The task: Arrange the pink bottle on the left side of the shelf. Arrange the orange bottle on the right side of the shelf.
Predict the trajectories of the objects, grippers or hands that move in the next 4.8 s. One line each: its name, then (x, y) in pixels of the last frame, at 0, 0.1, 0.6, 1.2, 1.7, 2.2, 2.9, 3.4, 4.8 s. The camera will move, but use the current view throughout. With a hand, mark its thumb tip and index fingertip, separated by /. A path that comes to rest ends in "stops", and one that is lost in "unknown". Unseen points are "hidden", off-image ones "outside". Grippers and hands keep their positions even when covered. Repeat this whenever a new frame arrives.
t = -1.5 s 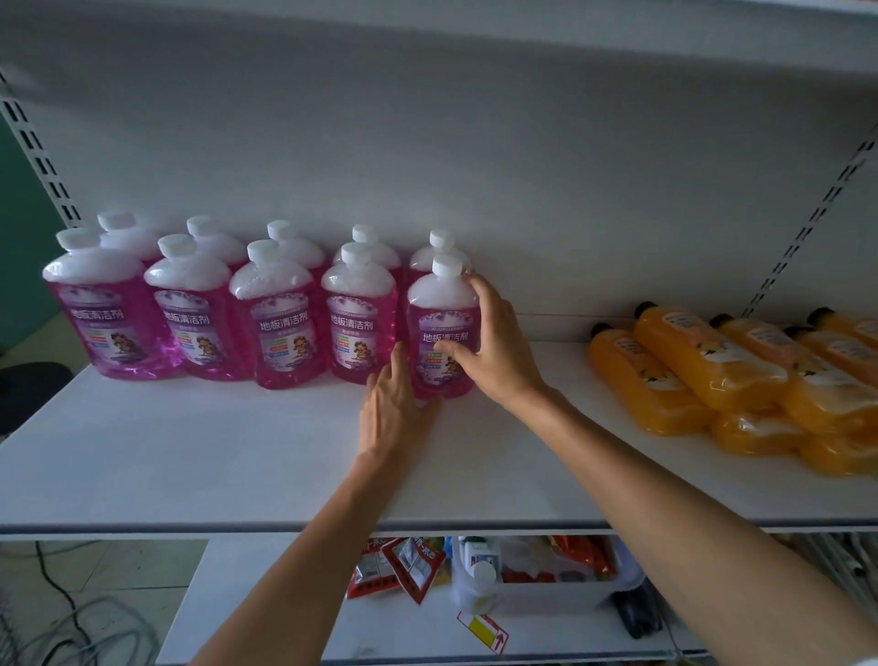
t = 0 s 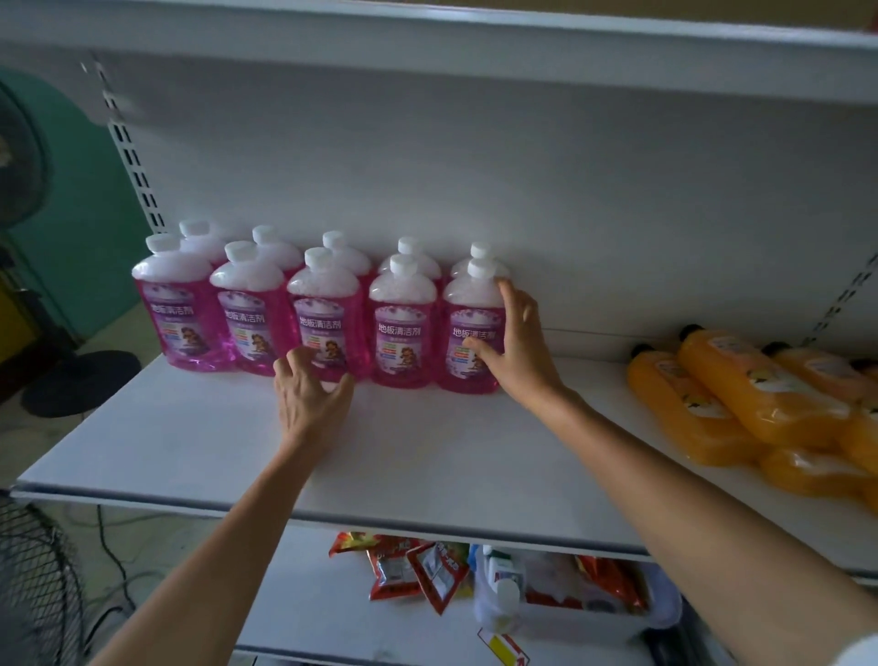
orange bottle with black cap: (759, 386) (759, 386) (759, 386) (812, 384) (871, 370) (759, 367) (668, 328) (670, 321) (647, 299)
orange bottle with black cap: (686, 408) (686, 408) (686, 408) (686, 408) (686, 408) (686, 408) (686, 408) (686, 408) (719, 386)
left hand: (349, 375)/(313, 360) (358, 375)/(329, 360) (633, 405)/(613, 384) (826, 380)/(751, 365) outside/(785, 361) (780, 395)/(718, 333) (678, 418)/(636, 369) (667, 423)/(665, 403) (730, 443)/(699, 367)
right hand: (467, 342)/(499, 279) (464, 343)/(501, 276) (687, 328)/(698, 292) (753, 356)/(750, 315) (830, 338)/(816, 302) (744, 364)/(749, 292) (665, 346)/(683, 286) (685, 321)/(701, 261) (745, 387)/(769, 317)

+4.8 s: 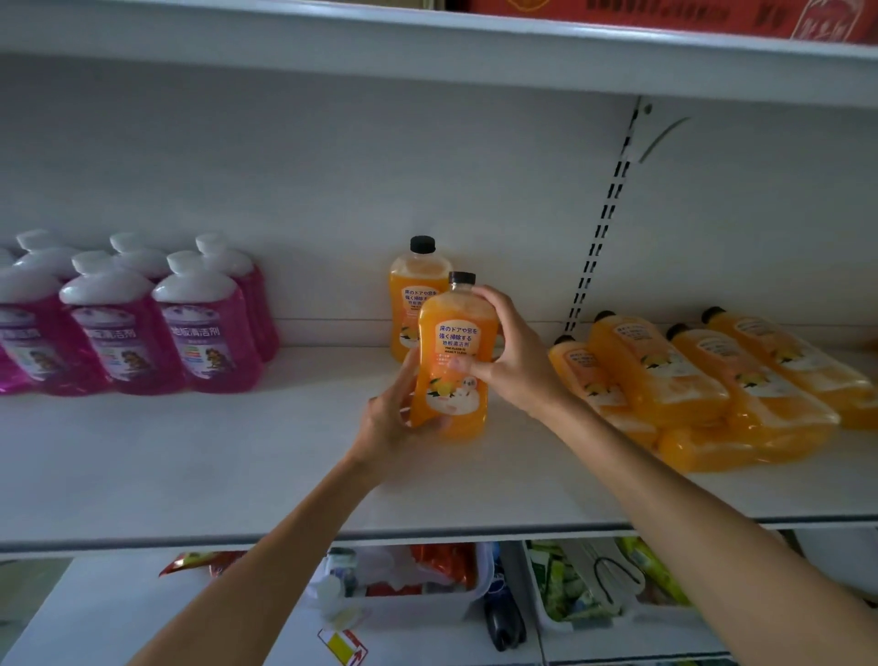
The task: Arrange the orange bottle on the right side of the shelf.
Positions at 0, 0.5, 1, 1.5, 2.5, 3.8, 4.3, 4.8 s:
orange bottle with black cap: (454, 361) (427, 345) (419, 328) stops
orange bottle with black cap: (658, 368) (658, 368) (658, 368) (658, 368) (660, 346) (495, 363) (502, 341) (492, 316)
left hand: (448, 416)/(421, 345) (418, 403)/(399, 351) (407, 406)/(390, 352) (438, 394)/(448, 373) (689, 370)/(651, 354) (491, 404)/(448, 339) (465, 420)/(468, 381) (465, 422)/(467, 402)
right hand: (447, 360)/(468, 290) (415, 348)/(443, 282) (411, 342)/(436, 278) (439, 319)/(450, 267) (643, 294)/(646, 279) (479, 368)/(503, 292) (492, 353)/(522, 284) (480, 322)/(510, 264)

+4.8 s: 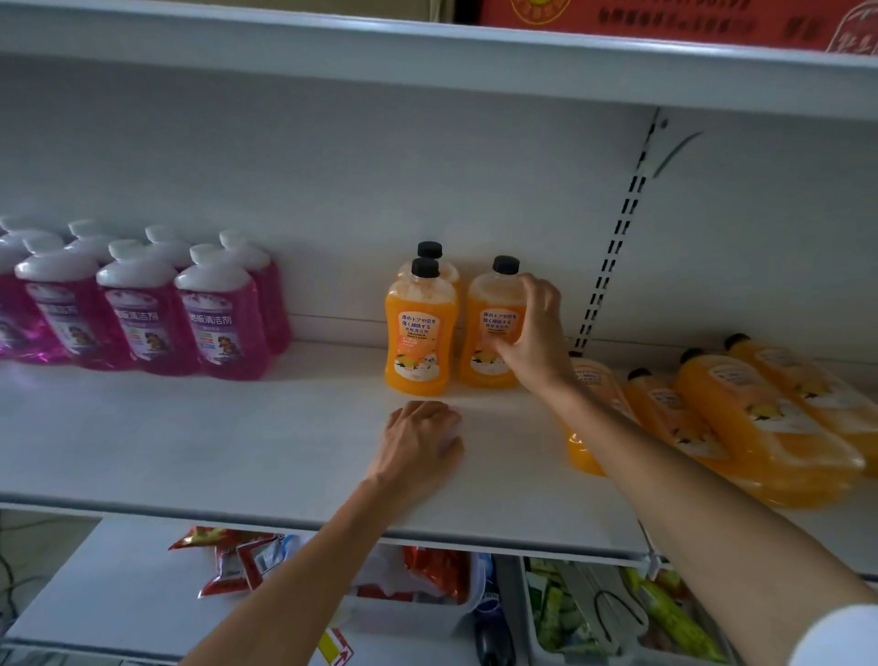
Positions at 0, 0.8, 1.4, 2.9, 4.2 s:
orange bottle with black cap: (495, 325) (500, 293) stops
orange bottle with black cap: (598, 415) (598, 415) (595, 408) (515, 356) (491, 336)
left hand: (457, 429)/(462, 409) (508, 431)/(502, 398) (615, 433)/(570, 419) (475, 440)/(469, 415) (628, 412)/(622, 400)
right hand: (482, 331)/(517, 275) (521, 311)/(551, 266) (577, 352)/(579, 331) (505, 371)/(537, 301) (612, 322)/(612, 289)

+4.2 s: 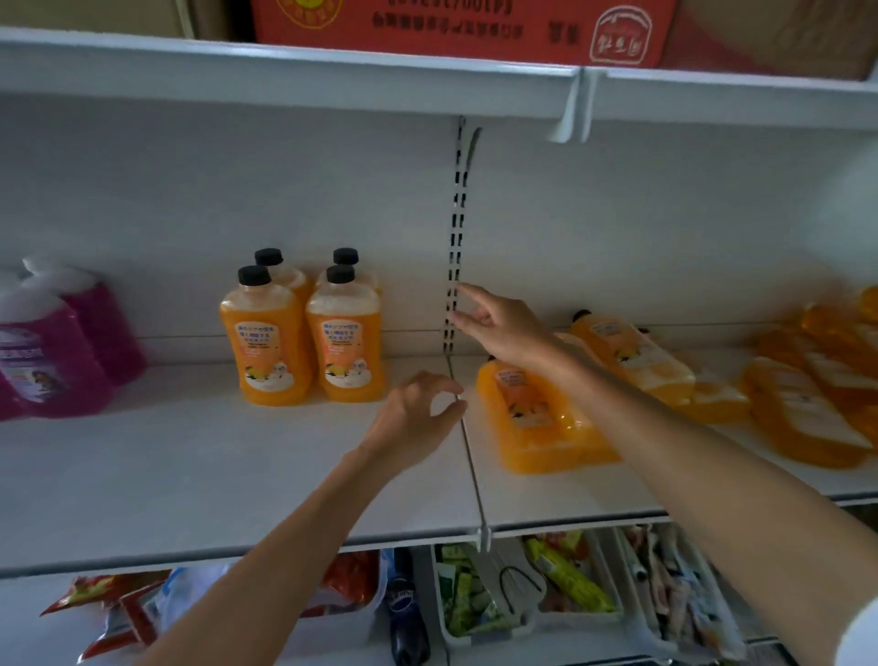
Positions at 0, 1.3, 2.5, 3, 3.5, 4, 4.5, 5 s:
orange bottle with black cap: (583, 384) (582, 355) (433, 367) (436, 344) (425, 319) (422, 312) (421, 292) (421, 292)
left hand: (465, 394)/(466, 384) (592, 401)/(573, 361) (431, 418)/(401, 351) (406, 424)/(400, 408) (400, 421)/(400, 404) (402, 420)/(400, 402) (482, 404)/(477, 410) (543, 416)/(512, 414)
right hand: (446, 311)/(454, 280) (553, 313)/(563, 286) (424, 372)/(442, 299) (427, 354)/(447, 287) (421, 328)/(443, 269) (423, 324)/(435, 266) (499, 339)/(519, 345) (491, 376)/(516, 371)

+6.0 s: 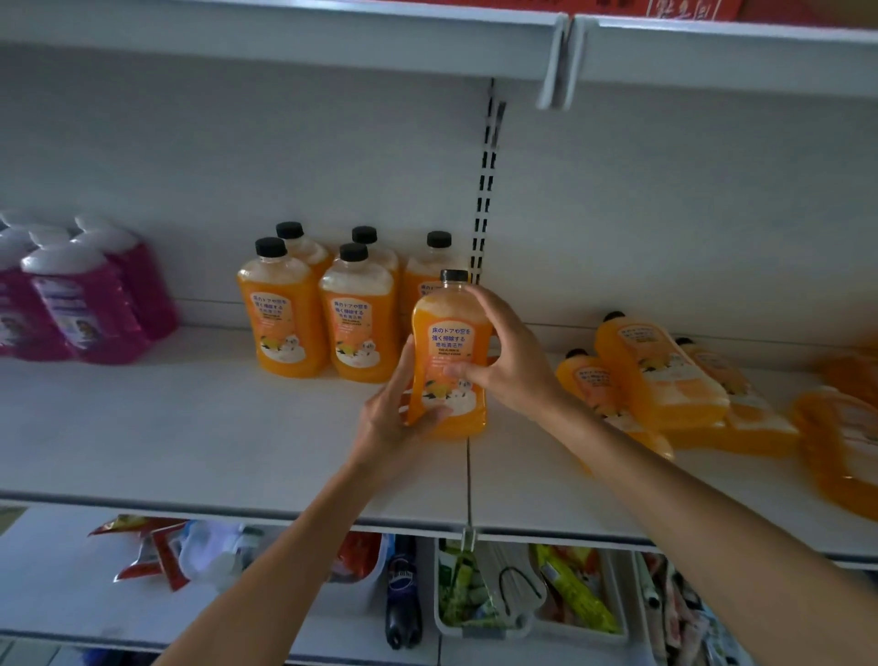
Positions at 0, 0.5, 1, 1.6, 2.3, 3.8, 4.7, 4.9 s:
orange bottle with black cap: (450, 360) (446, 343) (430, 328) stops
orange bottle with black cap: (658, 371) (658, 371) (658, 371) (658, 371) (658, 376) (537, 386) (526, 341) (517, 324)
left hand: (443, 406)/(408, 337) (422, 428)/(415, 386) (421, 423)/(409, 395) (427, 428)/(444, 407) (616, 386)/(599, 376) (538, 424)/(515, 375) (492, 430)/(476, 402) (497, 439)/(483, 400)
right hand: (443, 364)/(461, 286) (440, 358)/(467, 288) (418, 346)/(448, 275) (429, 320)/(447, 265) (624, 327)/(640, 327) (519, 389)/(553, 303) (514, 356)/(548, 280) (512, 340)/(543, 270)

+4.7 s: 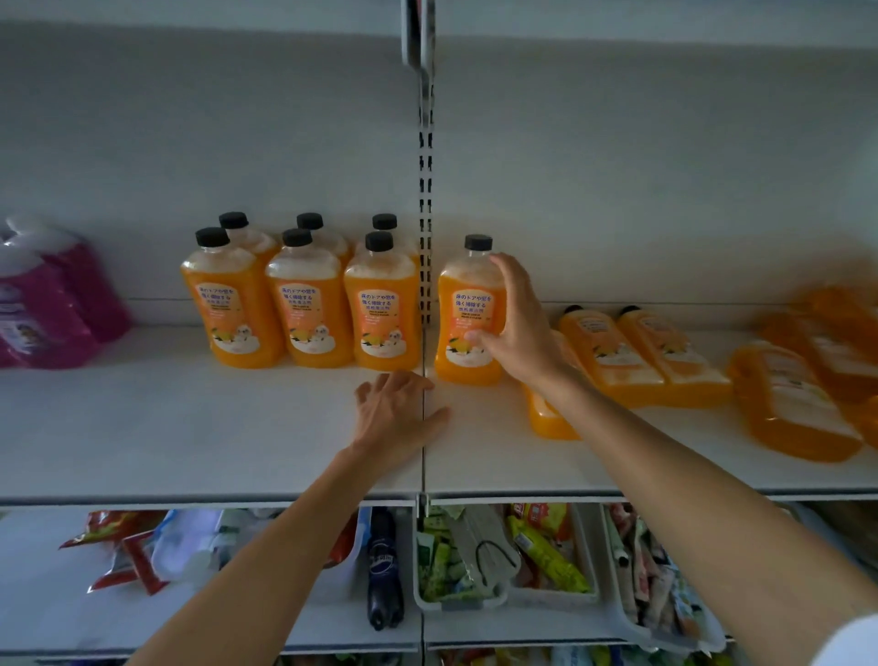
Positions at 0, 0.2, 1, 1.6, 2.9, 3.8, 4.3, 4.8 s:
orange bottle with black cap: (471, 313) (463, 298) (461, 281) (458, 263) stops
orange bottle with black cap: (551, 395) (551, 395) (551, 395) (557, 382) (518, 354) (468, 331) (455, 309) (454, 304)
left hand: (447, 404)/(433, 379) (451, 411)/(440, 376) (444, 395)/(438, 374) (527, 398)/(510, 379) (501, 404)/(483, 347) (440, 400)/(429, 360) (440, 405)/(432, 384) (443, 414)/(442, 420)
right hand: (464, 331)/(490, 254) (463, 316)/(486, 245) (461, 260)/(468, 232) (535, 344)/(535, 314) (492, 353)/(521, 282) (458, 358)/(489, 275) (445, 335)/(477, 254) (439, 326)/(471, 248)

